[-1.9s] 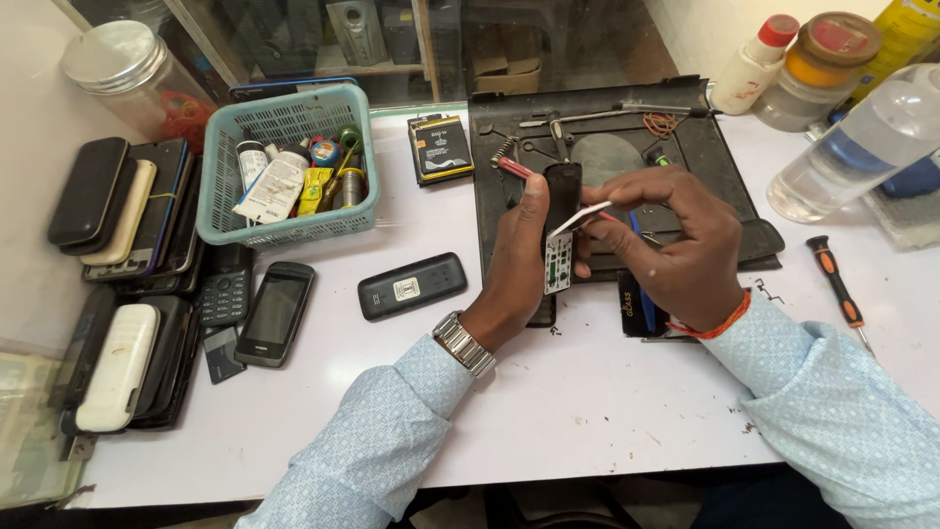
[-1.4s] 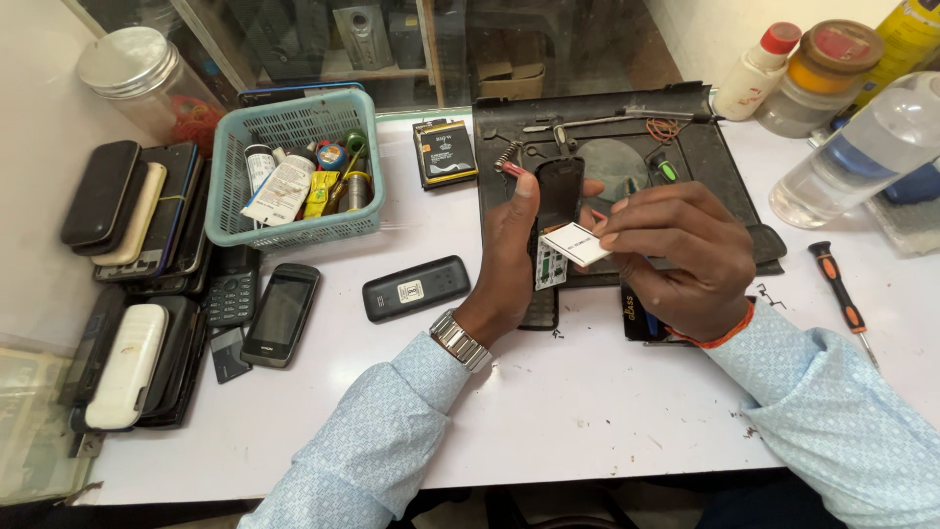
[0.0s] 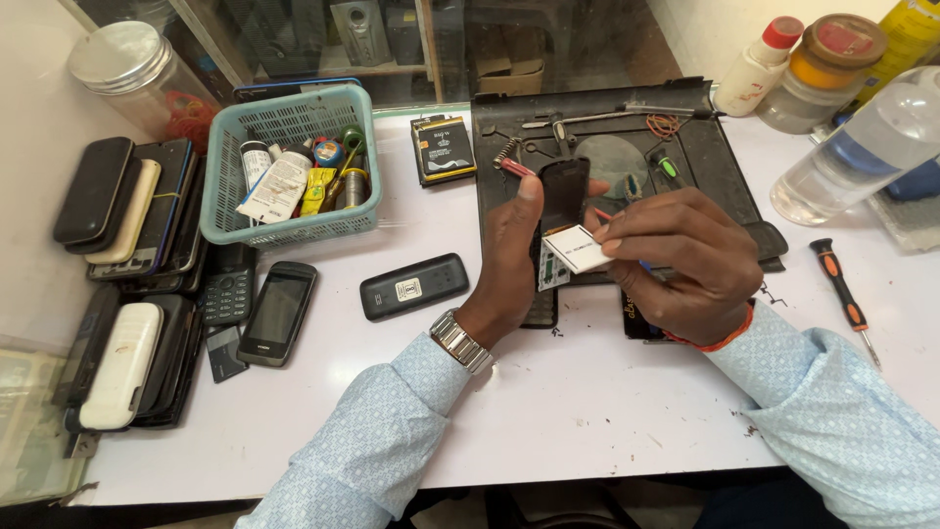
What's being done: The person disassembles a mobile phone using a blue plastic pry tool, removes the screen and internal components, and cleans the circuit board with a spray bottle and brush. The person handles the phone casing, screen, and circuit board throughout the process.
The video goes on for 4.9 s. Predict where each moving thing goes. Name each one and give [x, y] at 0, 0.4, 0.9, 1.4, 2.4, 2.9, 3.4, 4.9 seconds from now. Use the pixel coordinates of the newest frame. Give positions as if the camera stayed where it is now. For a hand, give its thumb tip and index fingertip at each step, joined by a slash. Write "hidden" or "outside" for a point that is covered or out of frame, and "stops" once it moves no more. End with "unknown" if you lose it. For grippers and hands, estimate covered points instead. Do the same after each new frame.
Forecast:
opened black keypad phone with exposed screen and circuit board: [560, 228] [576, 236] [582, 254] [582, 255] [599, 282] [619, 290] [629, 287] [636, 280]
left hand: [527, 179]/[598, 188] [541, 183]/[610, 199] [545, 186]/[613, 193] [544, 190]/[619, 225] [558, 175]/[633, 248] [576, 168]/[654, 220] [591, 167]/[673, 207] [586, 167]/[674, 209]
right hand: [597, 251]/[615, 248] [610, 227]/[622, 201] [611, 209]/[614, 199] [613, 206]/[608, 193] [625, 296]/[585, 239] [654, 308]/[617, 260] [664, 301]/[629, 256] [673, 282]/[632, 246]

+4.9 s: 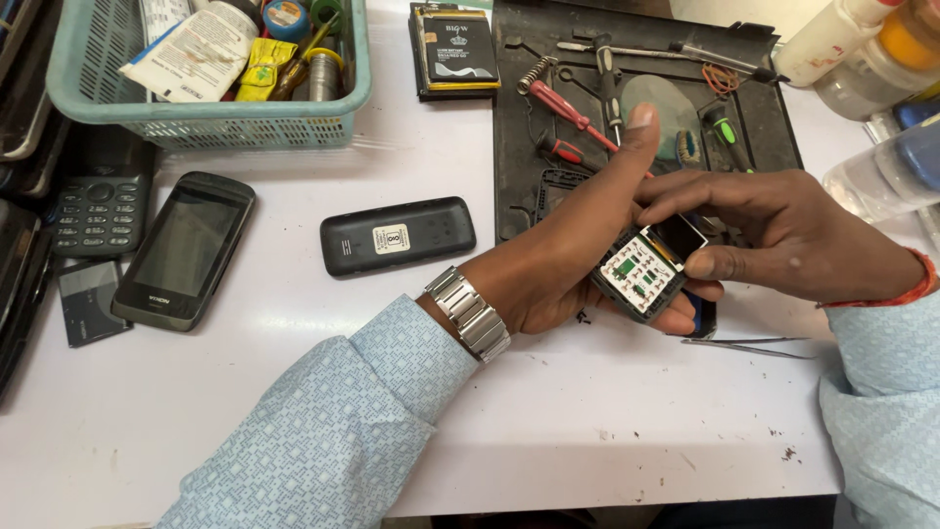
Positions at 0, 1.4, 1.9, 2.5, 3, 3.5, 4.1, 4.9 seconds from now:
opened black keypad phone with exposed screen and circuit board: [654, 262] [643, 254] [639, 268] [621, 227] [617, 219] [618, 219] [613, 215] [604, 209]
left hand: [641, 112]/[711, 186] [619, 171]/[700, 227] [611, 173]/[706, 255] [580, 160]/[649, 211] [578, 160]/[648, 201] [580, 162]/[647, 201] [576, 156]/[640, 198] [556, 136]/[631, 197]
right hand: [692, 269]/[649, 222] [679, 211]/[645, 156] [672, 214]/[625, 167] [650, 234]/[676, 226] [637, 225]/[647, 214] [630, 222]/[641, 217] [624, 231]/[643, 217] [614, 229]/[662, 122]

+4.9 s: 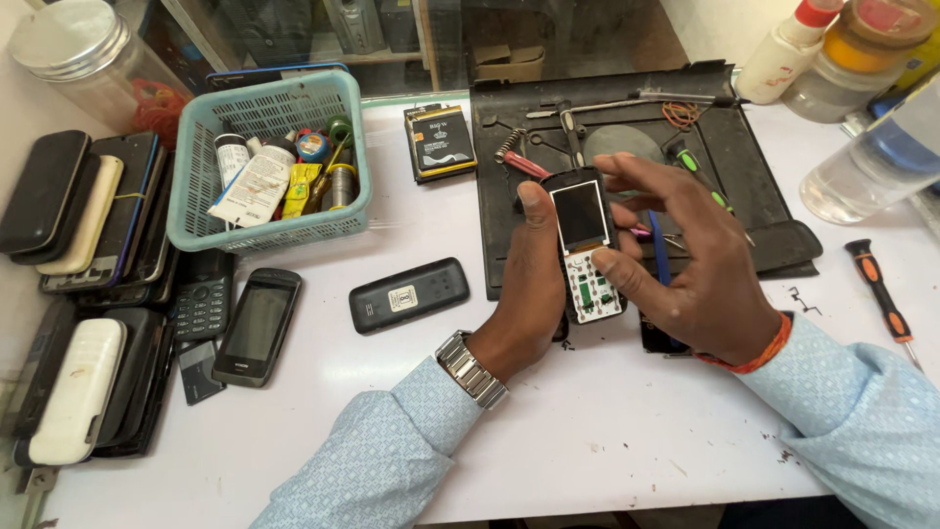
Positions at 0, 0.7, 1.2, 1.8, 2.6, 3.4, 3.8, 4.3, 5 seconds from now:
opened black keypad phone with exposed screen and circuit board: [586, 245] [592, 250] [584, 244] [579, 241] [580, 220] [582, 225] [582, 224] [581, 223] [577, 216]
left hand: [529, 193]/[619, 227] [540, 191]/[637, 233] [521, 183]/[626, 223] [511, 185]/[621, 222] [524, 191]/[621, 229] [525, 189]/[626, 236] [529, 191]/[627, 238] [525, 189]/[625, 236] [518, 183]/[618, 224]
right hand: [594, 262]/[619, 166] [630, 228]/[626, 170] [581, 331]/[614, 159] [571, 335]/[617, 157] [570, 313]/[602, 185] [572, 317]/[628, 157] [573, 316]/[629, 155] [573, 315]/[628, 152] [569, 317]/[615, 166]

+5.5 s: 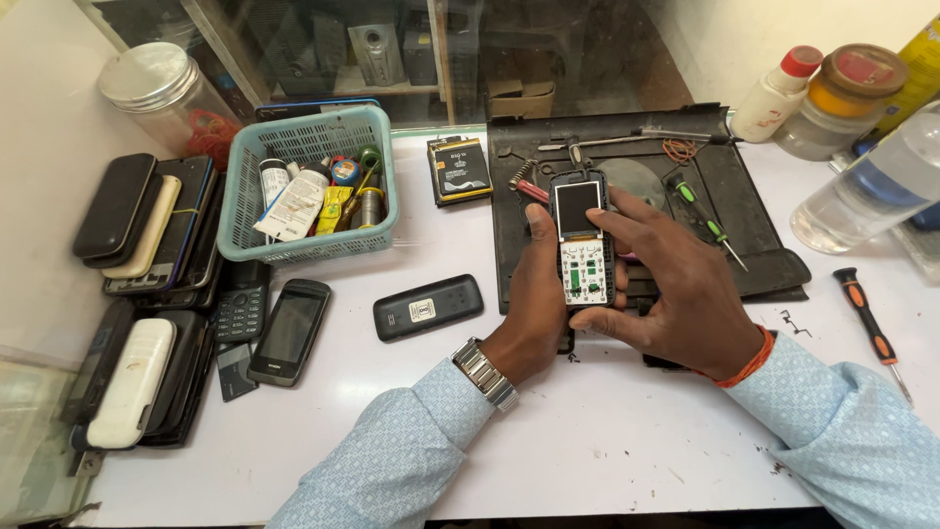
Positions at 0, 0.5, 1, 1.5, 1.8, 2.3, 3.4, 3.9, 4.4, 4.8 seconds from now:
opened black keypad phone with exposed screen and circuit board: [583, 240] [586, 239] [599, 251] [601, 253] [590, 243] [584, 239] [611, 256] [601, 246] [563, 224] [570, 232]
left hand: [530, 212]/[617, 246] [530, 210]/[626, 243] [561, 232]/[617, 282] [569, 234]/[632, 262] [552, 221]/[597, 278] [537, 229]/[609, 260] [567, 232]/[647, 271] [548, 221]/[637, 254] [542, 215]/[591, 220] [556, 217]/[592, 235]
right hand: [574, 330]/[599, 211] [577, 322]/[615, 194] [583, 305]/[628, 187] [595, 295]/[642, 202] [602, 276]/[649, 227] [605, 281]/[633, 234] [617, 257]/[665, 186] [621, 245]/[658, 179] [593, 288]/[604, 216] [601, 286]/[593, 240]

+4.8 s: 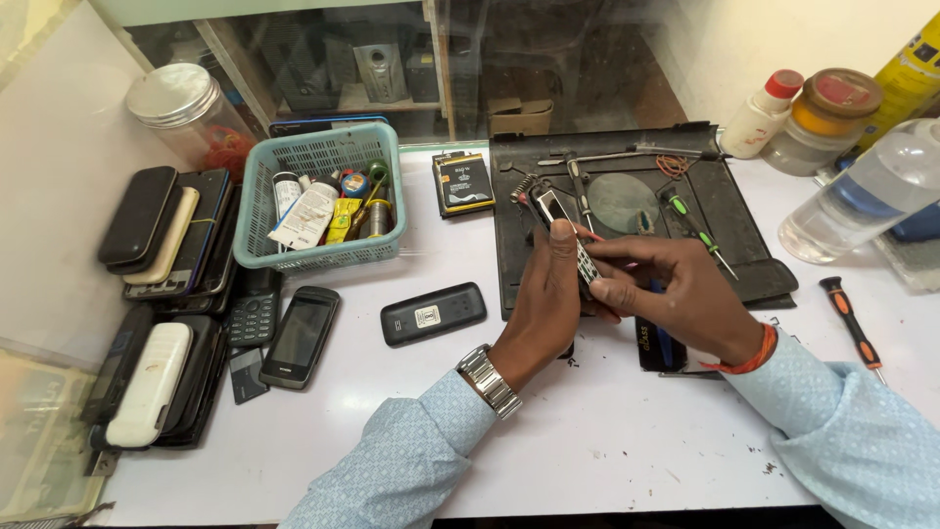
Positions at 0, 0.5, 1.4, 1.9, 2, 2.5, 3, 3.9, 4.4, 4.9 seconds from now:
left hand: [555, 228]/[590, 246] [554, 233]/[595, 241] [528, 238]/[601, 251] [547, 257]/[599, 251] [547, 254]/[592, 250] [554, 248]/[597, 244] [606, 257]/[594, 227] [614, 261]/[592, 232] stops
right hand: [598, 295]/[591, 251] [604, 284]/[591, 247] [600, 296]/[594, 259] [588, 306]/[590, 239] [590, 303]/[589, 237] [602, 288]/[592, 247] [618, 262]/[603, 240] [628, 251]/[607, 247] [623, 252]/[604, 240] [620, 257]/[613, 228]

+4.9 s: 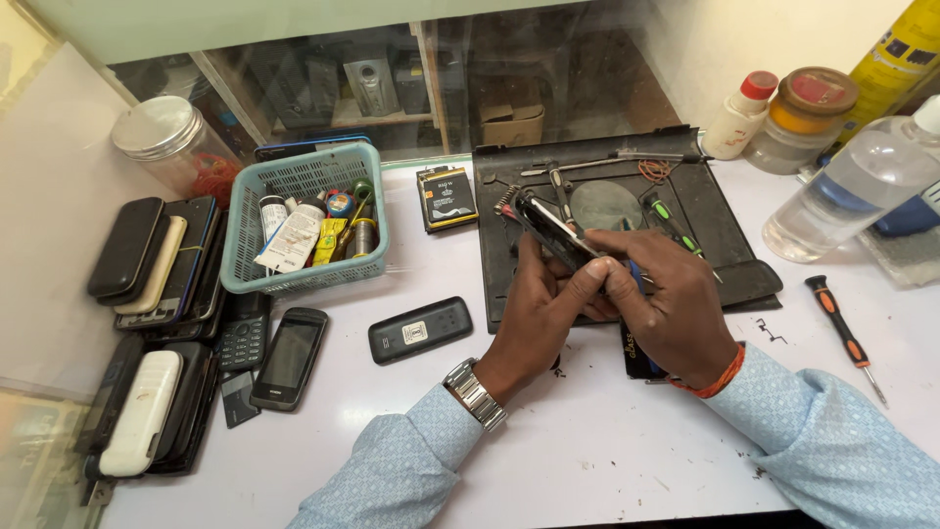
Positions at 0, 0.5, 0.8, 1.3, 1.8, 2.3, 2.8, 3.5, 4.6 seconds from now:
opened black keypad phone with exposed screen and circuit board: [562, 241] [559, 236] [565, 234] [589, 253] [600, 268] [601, 273] [601, 287] [608, 369] [604, 365]
left hand: [595, 268]/[575, 242] [592, 265]/[570, 241] [592, 265]/[570, 236] [607, 294]/[586, 252] [616, 316]/[588, 259] [615, 304]/[588, 268] [626, 335]/[599, 250] [599, 377]/[612, 332] [594, 372]/[613, 346]
right hand: [606, 264]/[598, 235] [596, 270]/[594, 233] [598, 272]/[593, 228] [609, 238]/[585, 249] [608, 236]/[591, 255] [610, 245]/[596, 260] [624, 298]/[608, 277] [631, 416]/[620, 368] [615, 395]/[625, 365]

